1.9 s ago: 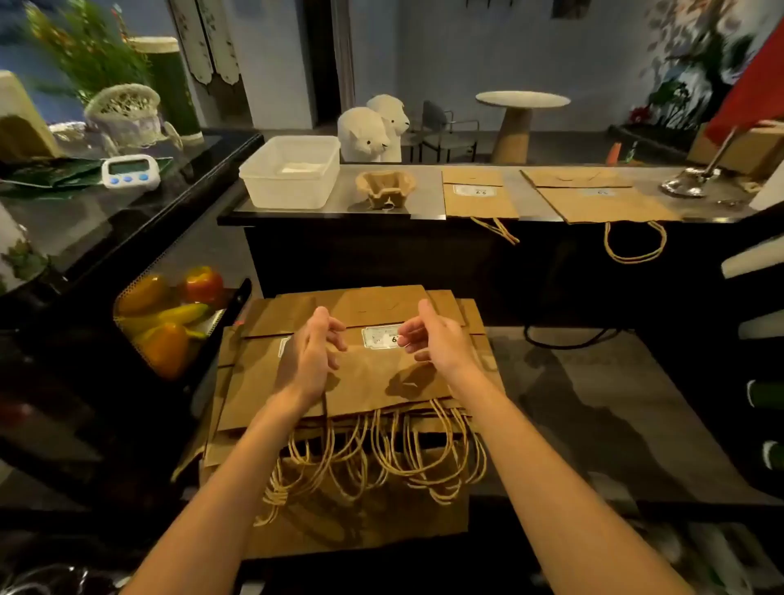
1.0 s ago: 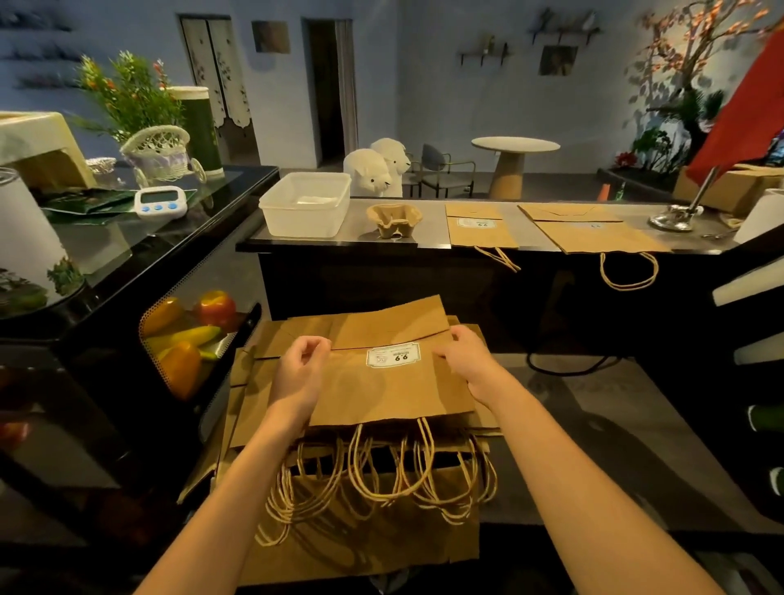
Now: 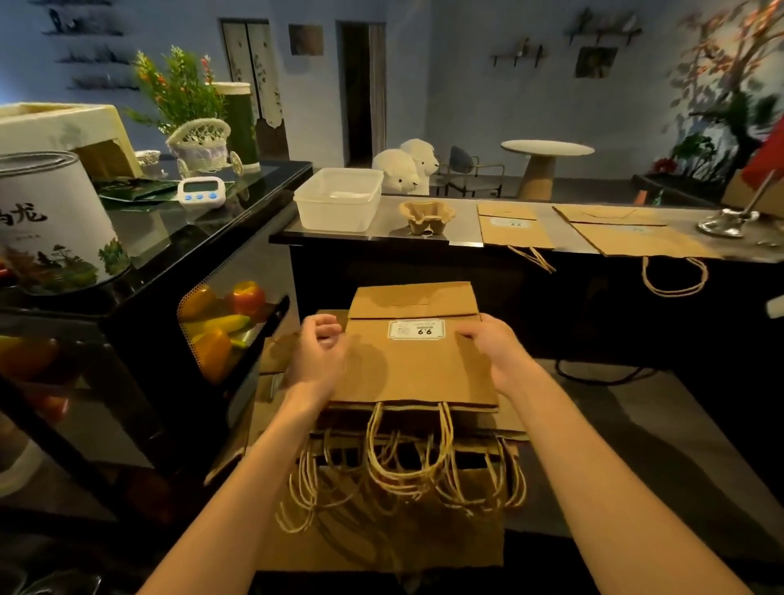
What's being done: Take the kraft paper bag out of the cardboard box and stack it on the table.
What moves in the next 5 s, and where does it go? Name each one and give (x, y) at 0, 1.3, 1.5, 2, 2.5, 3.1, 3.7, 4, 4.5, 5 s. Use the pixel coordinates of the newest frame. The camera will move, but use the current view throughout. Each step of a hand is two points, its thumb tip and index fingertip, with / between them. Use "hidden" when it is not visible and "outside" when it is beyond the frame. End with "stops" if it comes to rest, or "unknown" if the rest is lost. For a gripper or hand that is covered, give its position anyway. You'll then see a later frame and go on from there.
stack of wide kraft paper bags: (414, 347) (386, 357) (378, 356) (462, 359) (451, 361) (378, 364) (408, 304) (390, 329) (362, 359) (363, 356)
left hand: (348, 331)/(333, 317) (321, 349)/(308, 339) (324, 348)/(308, 333) (388, 340)/(389, 340) (386, 343)/(390, 351) (325, 349)/(320, 340) (385, 380)/(376, 370) (344, 363)/(325, 350) (297, 358)/(289, 346) (285, 345)/(299, 350)
right hand: (449, 324)/(449, 319) (427, 343)/(425, 341) (417, 340)/(417, 336) (498, 347)/(497, 342) (485, 338)/(485, 326) (413, 345)/(415, 342) (453, 319)/(452, 329) (427, 334)/(439, 339) (410, 353)/(410, 347) (415, 349)/(416, 342)

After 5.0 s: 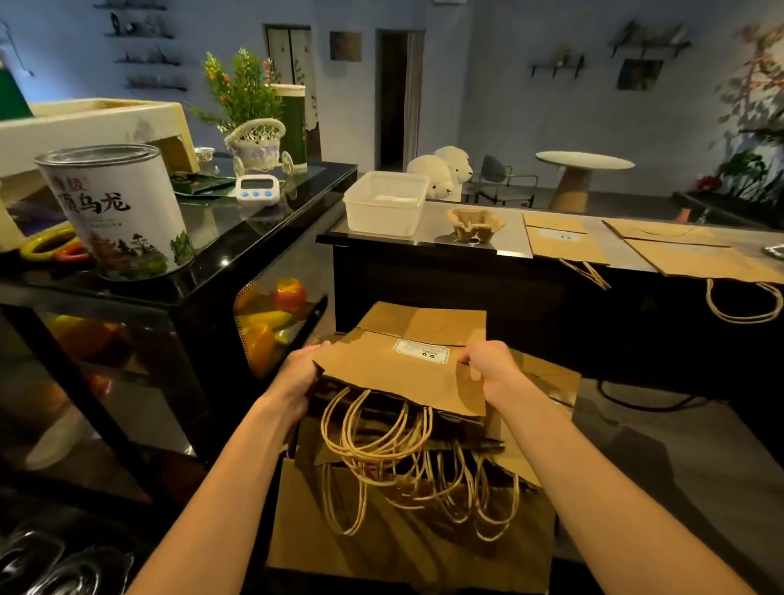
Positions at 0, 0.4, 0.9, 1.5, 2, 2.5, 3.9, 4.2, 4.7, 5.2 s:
stack of wide kraft paper bags: (410, 362) (420, 360) (446, 355) (504, 356) (565, 312) (651, 257) (687, 238) stops
left hand: (332, 345)/(345, 351) (356, 354)/(364, 356) (380, 323)/(385, 329) (453, 330)/(431, 305) (515, 287)/(485, 253) (598, 233)/(566, 204) (665, 239)/(641, 238) (686, 250)/(637, 237) (680, 274)/(641, 233) (682, 269)/(643, 234)
right hand: (461, 359)/(462, 352) (466, 345)/(469, 334) (481, 339)/(487, 319) (544, 335)/(551, 315) (618, 287)/(609, 286) (731, 247)/(722, 257) (762, 253)/(783, 249) (768, 251)/outside (755, 255)/(752, 252) (726, 249)/(730, 261)

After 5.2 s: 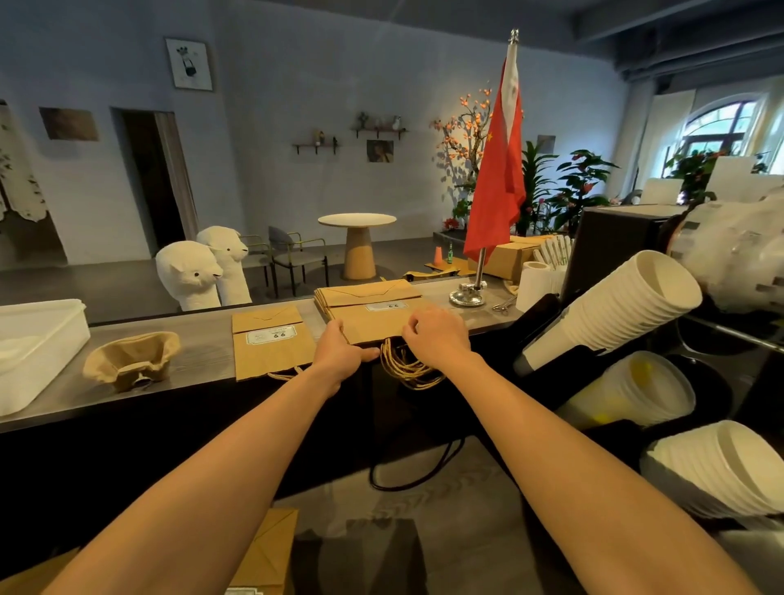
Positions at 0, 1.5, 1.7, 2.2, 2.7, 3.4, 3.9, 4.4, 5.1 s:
left hand: (377, 350)/(342, 319) (183, 466)/(184, 441) (102, 547)/(108, 518) outside outside outside outside outside outside
right hand: (405, 321)/(413, 330) (288, 450)/(286, 434) (215, 516)/(212, 499) outside outside (186, 586)/(218, 556) outside/(249, 507) outside outside

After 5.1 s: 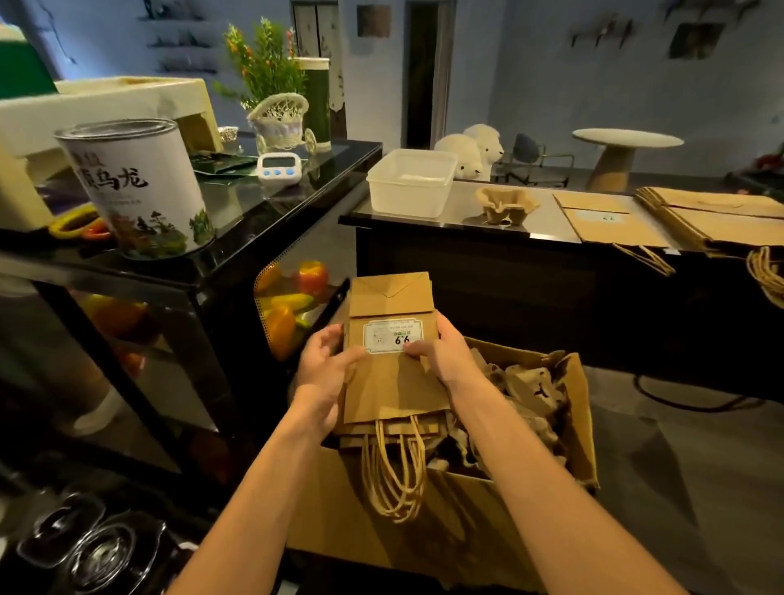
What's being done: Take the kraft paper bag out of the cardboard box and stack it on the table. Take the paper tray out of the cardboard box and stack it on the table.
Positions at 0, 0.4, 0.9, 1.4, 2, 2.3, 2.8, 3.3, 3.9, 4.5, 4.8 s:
stack of narrow kraft paper bags: (393, 350) (429, 337) (512, 284) (606, 215) (613, 204) (607, 207) (600, 210) stops
brown pulp cup tray: hidden hidden hidden hidden hidden hidden hidden hidden (509, 442) (509, 442) (492, 430)
left hand: (362, 341)/(339, 323) (412, 324)/(401, 312) (503, 277)/(486, 255) (600, 226)/(582, 206) (606, 206)/(602, 210) (602, 210)/(588, 214) (598, 210)/(584, 197) (610, 195)/(588, 197) (563, 267)/(554, 254) (491, 380)/(478, 345) (473, 357)/(464, 338)
right hand: (405, 343)/(412, 311) (451, 326)/(455, 304) (553, 295)/(556, 272) (649, 215)/(649, 198) (637, 211)/(640, 199) (639, 212)/(640, 203) (631, 220)/(649, 194) (631, 206)/(638, 195) (614, 260)/(610, 249) (503, 375)/(497, 367) (482, 442)/(491, 387)

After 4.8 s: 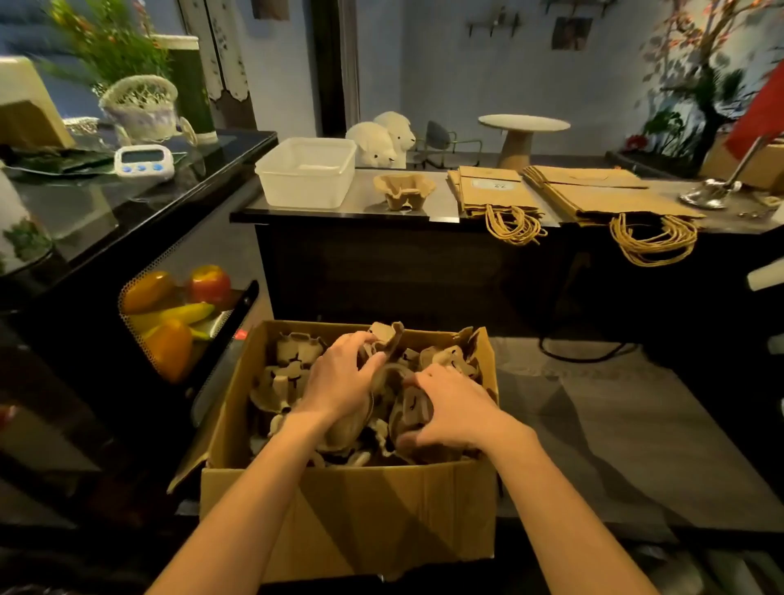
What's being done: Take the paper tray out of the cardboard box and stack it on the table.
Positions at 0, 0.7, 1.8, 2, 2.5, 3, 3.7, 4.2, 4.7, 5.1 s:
nested brown pulp cup trays: (380, 343) (343, 319) (342, 359) (332, 358) (320, 342) (293, 348) (325, 362) (360, 356) (374, 357) (362, 355)
brown pulp cup tray: (410, 415) (398, 334) (356, 324) (340, 323) (324, 339) hidden hidden hidden hidden hidden
brown pulp cup tray: hidden (337, 419) (337, 419) (337, 419) (337, 419) (333, 409) (384, 353) (362, 350) hidden hidden
brown pulp cup tray: hidden hidden hidden hidden hidden (404, 379) hidden hidden (442, 367) (425, 347)
left hand: (383, 346)/(375, 328) (321, 326)/(335, 321) (317, 314)/(341, 326) (298, 312)/(328, 325) (312, 332)/(308, 328) (295, 343)/(276, 322) (321, 340)/(302, 337) (367, 342)/(330, 334) (372, 339)/(343, 330) (358, 340)/(348, 332)
right hand: (399, 429)/(405, 373) (402, 330)/(413, 291) (369, 357)/(356, 309) (363, 344)/(337, 323) (366, 348)/(347, 315) (318, 423)/(335, 362) (431, 316)/(410, 332) (401, 347)/(395, 370) (428, 379)/(439, 345) (458, 326)/(447, 317)

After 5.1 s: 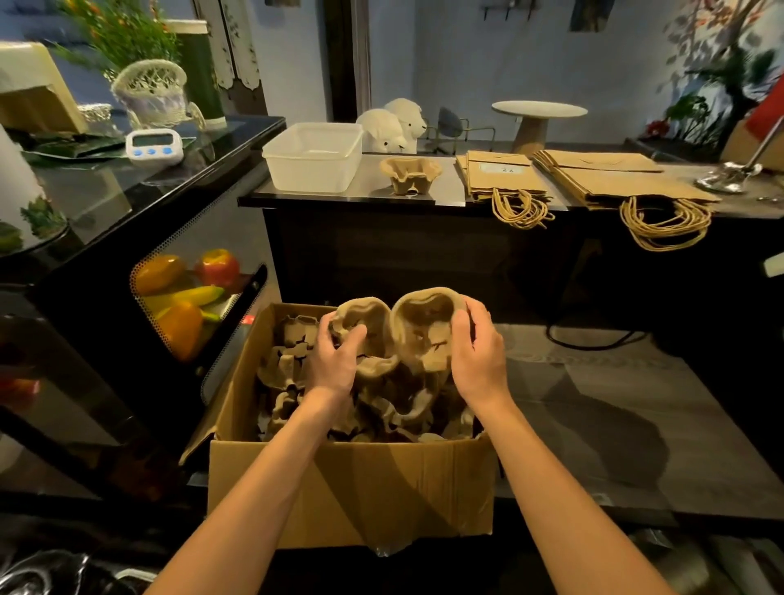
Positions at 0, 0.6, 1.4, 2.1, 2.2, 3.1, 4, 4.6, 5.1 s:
nested brown pulp cup trays: (365, 336) (376, 328) (351, 345) (379, 345) (377, 346) (348, 338) (325, 334) (335, 332) (338, 328)
brown pulp cup tray: (428, 329) (388, 314) hidden hidden hidden hidden hidden hidden hidden
brown pulp cup tray: hidden hidden hidden hidden hidden (413, 330) (404, 353) (345, 326) (337, 323)
left hand: (361, 321)/(352, 313) (366, 313)/(344, 310) (343, 329)/(339, 322) (383, 332)/(366, 321) (382, 335)/(363, 322) (342, 322)/(317, 315) (329, 317)/(300, 318) (317, 311)/(302, 317) (344, 320)/(317, 318)
right hand: (460, 308)/(449, 299) (421, 323)/(410, 325) (407, 376)/(413, 334) (399, 333)/(407, 327) (397, 334)/(400, 327) (423, 337)/(431, 311) (409, 326)/(406, 318) (359, 320)/(356, 298) (365, 328)/(354, 313)

